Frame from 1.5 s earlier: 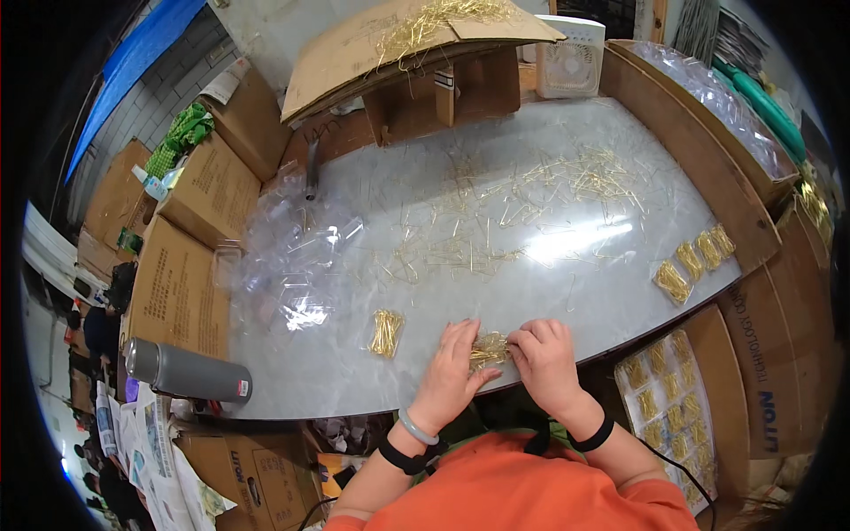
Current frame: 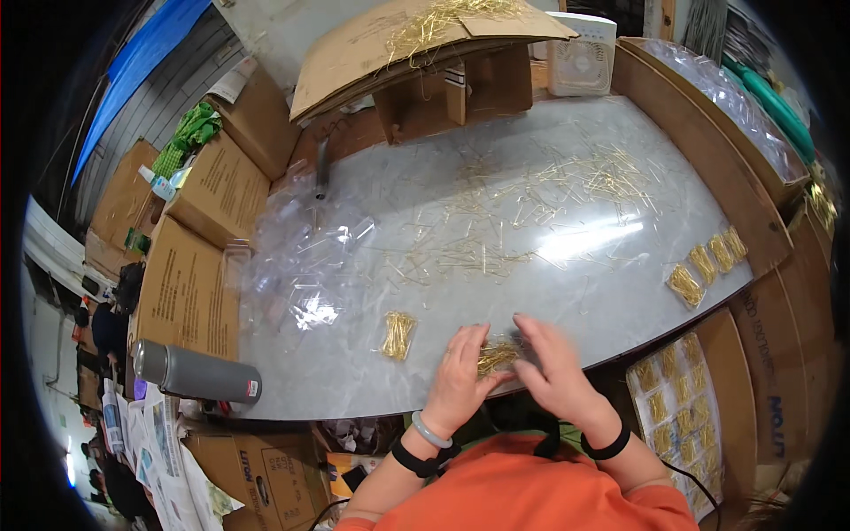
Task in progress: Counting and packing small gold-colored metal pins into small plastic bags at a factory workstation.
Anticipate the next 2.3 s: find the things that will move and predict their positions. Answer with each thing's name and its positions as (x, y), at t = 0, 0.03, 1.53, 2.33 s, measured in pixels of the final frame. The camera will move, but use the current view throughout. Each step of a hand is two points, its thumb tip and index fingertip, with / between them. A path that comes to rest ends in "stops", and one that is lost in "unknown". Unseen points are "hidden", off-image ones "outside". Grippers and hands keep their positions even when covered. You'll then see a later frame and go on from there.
left hand: (500, 374)/(484, 325) (498, 375)/(483, 324) (488, 361)/(490, 339) (498, 369)/(490, 336)

